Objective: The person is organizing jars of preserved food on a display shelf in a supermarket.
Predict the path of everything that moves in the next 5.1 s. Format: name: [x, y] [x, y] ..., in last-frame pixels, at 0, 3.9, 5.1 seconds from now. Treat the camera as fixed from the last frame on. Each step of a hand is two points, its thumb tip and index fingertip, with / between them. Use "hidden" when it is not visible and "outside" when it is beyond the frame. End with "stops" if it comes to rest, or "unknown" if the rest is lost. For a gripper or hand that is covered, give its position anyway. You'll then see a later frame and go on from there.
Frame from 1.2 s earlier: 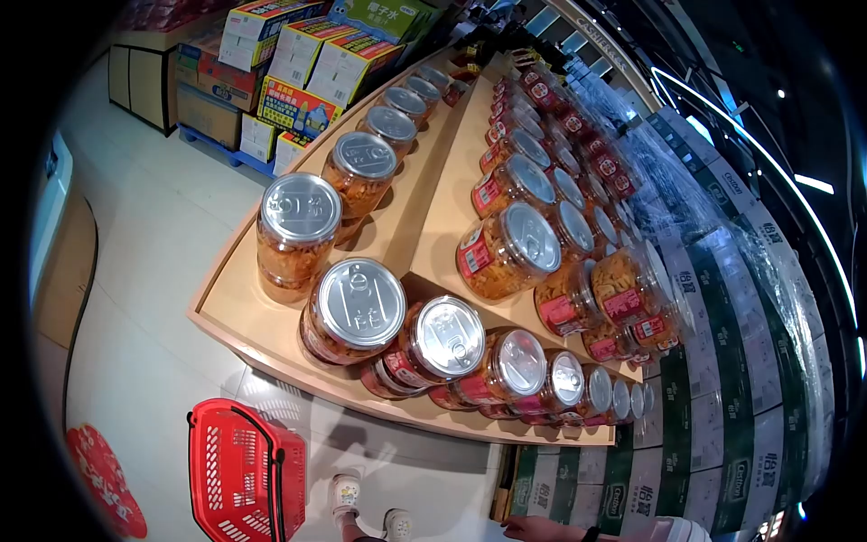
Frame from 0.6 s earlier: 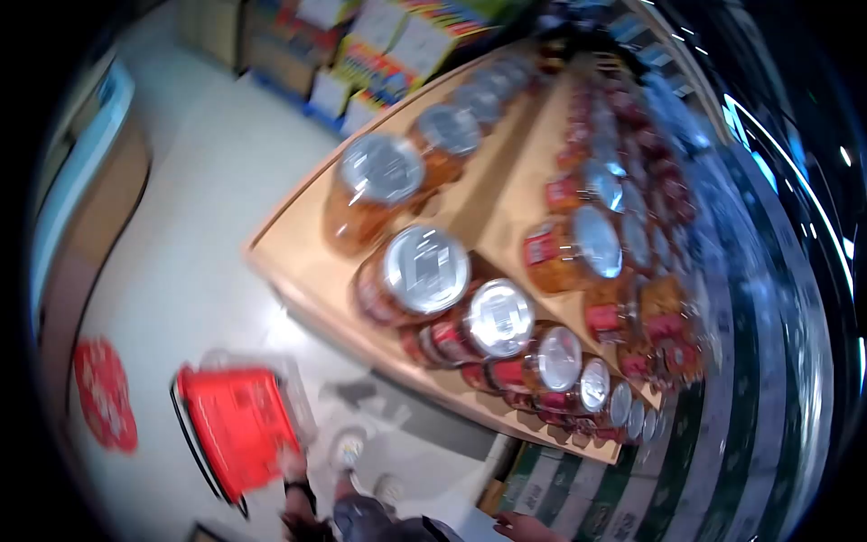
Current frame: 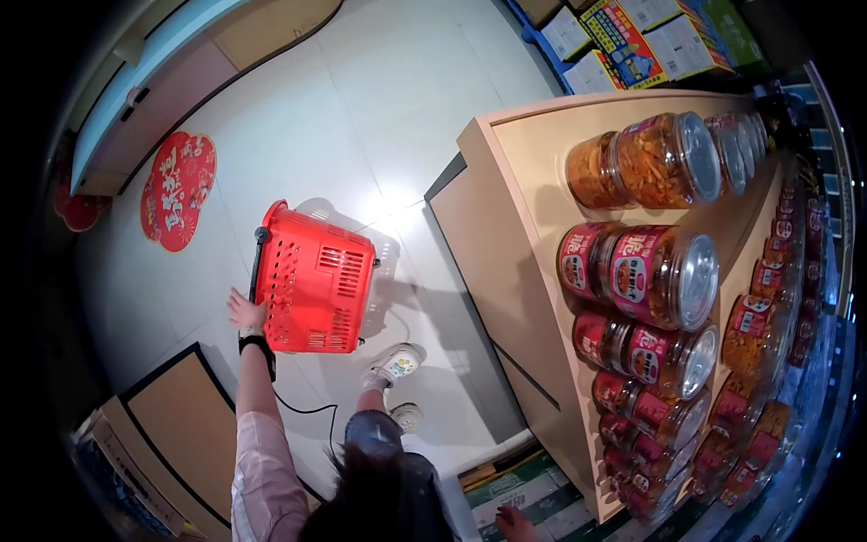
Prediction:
red plastic shopping basket: [314, 282] [393, 309] [359, 276]
left hand: [264, 304]/[230, 286] [489, 460]/[477, 453] [761, 519]/[775, 491]
right hand: [497, 520]/[500, 510] outside outside

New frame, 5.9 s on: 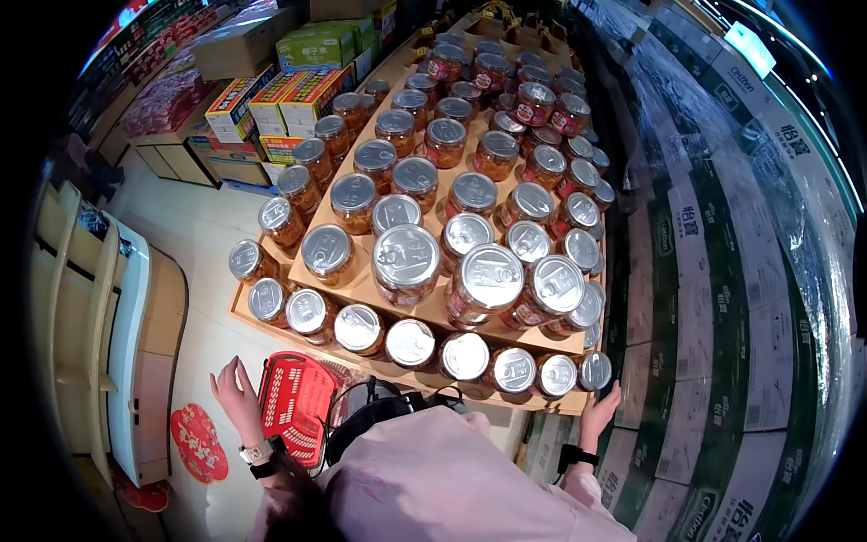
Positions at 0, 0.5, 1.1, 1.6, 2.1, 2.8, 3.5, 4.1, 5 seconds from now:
left hand: [237, 367]/[235, 360] [203, 339]/[198, 327] [180, 338]/[175, 326] [186, 427]/[177, 419] [168, 403]/[162, 397] [126, 301]/[123, 296] [129, 236]/[131, 231] [144, 183]/[150, 180] [239, 76]/[243, 73]
right hand: [595, 400]/[618, 381] [570, 387]/[596, 369] [429, 370]/[427, 353] [363, 353]/[355, 346] [333, 363]/[323, 342] [244, 327]/[248, 313] [206, 271]/[212, 268] [168, 233]/[174, 230] [243, 145]/[252, 145]

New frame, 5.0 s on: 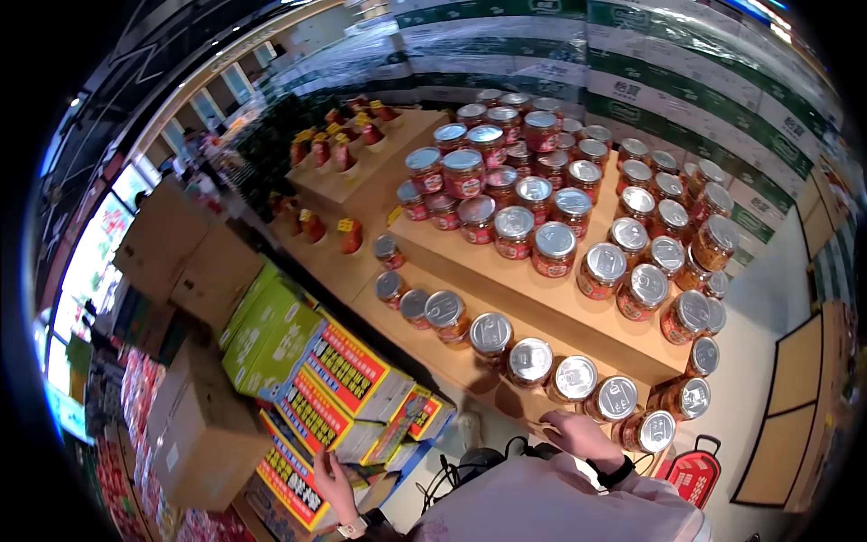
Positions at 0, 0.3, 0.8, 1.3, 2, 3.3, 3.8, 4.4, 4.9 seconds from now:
left hand: [331, 455]/[323, 447] [331, 326]/[328, 315] [387, 254]/[388, 242] [414, 221]/[412, 205] [469, 167]/[454, 140] [468, 177]/[447, 152] [470, 175]/[444, 153] [485, 206]/[479, 175] [511, 247]/[509, 205]
right hand: [548, 433]/[546, 421] [556, 413]/[562, 402] [726, 142]/[712, 106] [519, 95]/[515, 92] [489, 136]/[498, 132] [503, 178]/[505, 170] [492, 160]/[506, 156] [534, 205]/[542, 182] [526, 209]/[552, 174]

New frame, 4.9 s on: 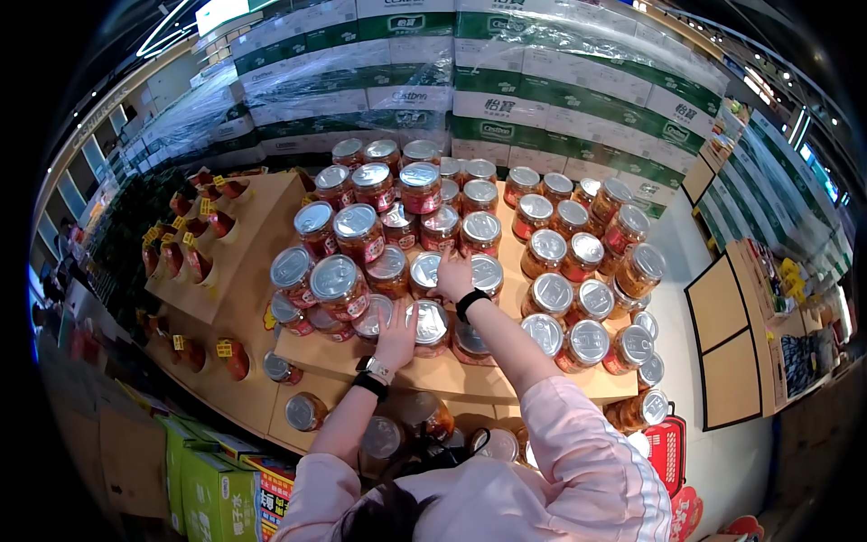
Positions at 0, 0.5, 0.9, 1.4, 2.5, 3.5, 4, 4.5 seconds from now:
right hand: [429, 296]/[450, 245] [428, 292]/[453, 251] [436, 255]/[462, 225] [431, 236]/[454, 206] [466, 238]/[490, 204] [418, 218]/[440, 189] [418, 215]/[437, 186] [696, 274]/[691, 188]

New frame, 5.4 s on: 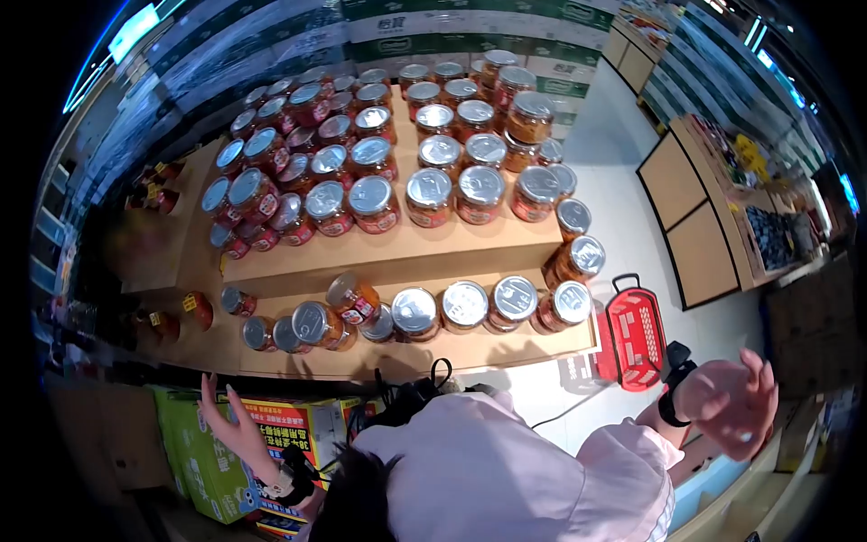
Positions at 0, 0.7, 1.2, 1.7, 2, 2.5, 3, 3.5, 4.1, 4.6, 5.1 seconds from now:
silver-lidded jar of orange preserved food: [354, 299] [354, 299] [354, 299] [353, 300] [352, 302] [357, 296] [368, 312] [360, 313] [344, 318] stops
left hand: [228, 390]/[206, 372] [351, 357]/[344, 336] [371, 349]/[355, 337] [361, 294]/[332, 283] [369, 287]/[338, 276] [365, 297]/[338, 268] [380, 326]/[353, 286] [392, 324]/[356, 303] [597, 338]/[588, 322] [602, 319]/[591, 293] [591, 290]/[573, 269]
right hand: [734, 414]/[762, 456] [692, 470]/[722, 464] [728, 388]/[745, 371] [713, 390]/[731, 370] [689, 403]/[710, 382] [675, 406]/[697, 383] [659, 397]/[681, 372] [662, 393]/[684, 366] [720, 402]/[738, 383] [735, 388]/[748, 370] [737, 312]/[746, 293]

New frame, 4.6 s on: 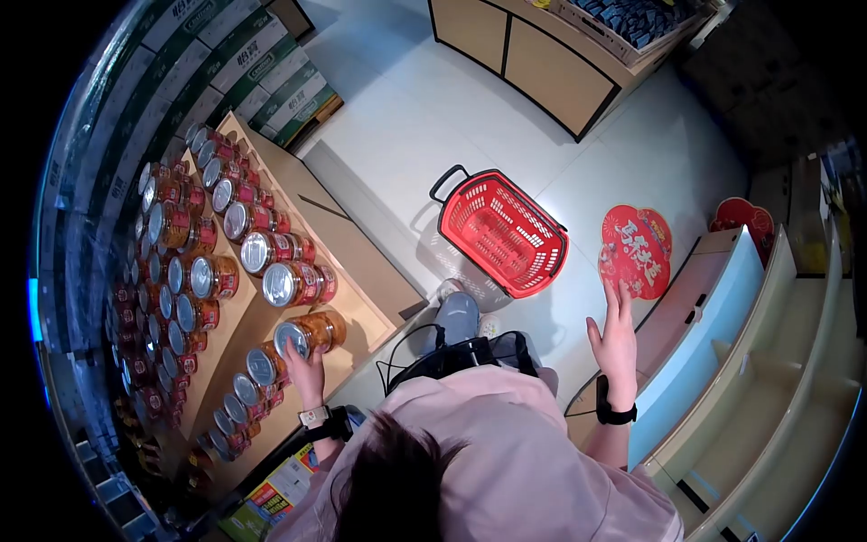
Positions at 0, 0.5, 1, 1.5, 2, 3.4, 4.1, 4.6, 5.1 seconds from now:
left hand: [316, 347]/[286, 335] [298, 320]/[271, 316] [302, 331]/[272, 328] [288, 317]/[261, 319] [293, 271]/[270, 284] [249, 310]/[246, 321] [180, 265]/[174, 273] [190, 212]/[178, 226] [211, 220]/[202, 238]
right hand: [593, 321]/[609, 282] [523, 194]/[523, 149] [392, 148]/[371, 112] [397, 89]/[381, 63] [343, 50]/[324, 35] [89, 150]/[84, 146] [159, 126]/[146, 132] [152, 152]/[140, 161] [149, 172]/[130, 180]

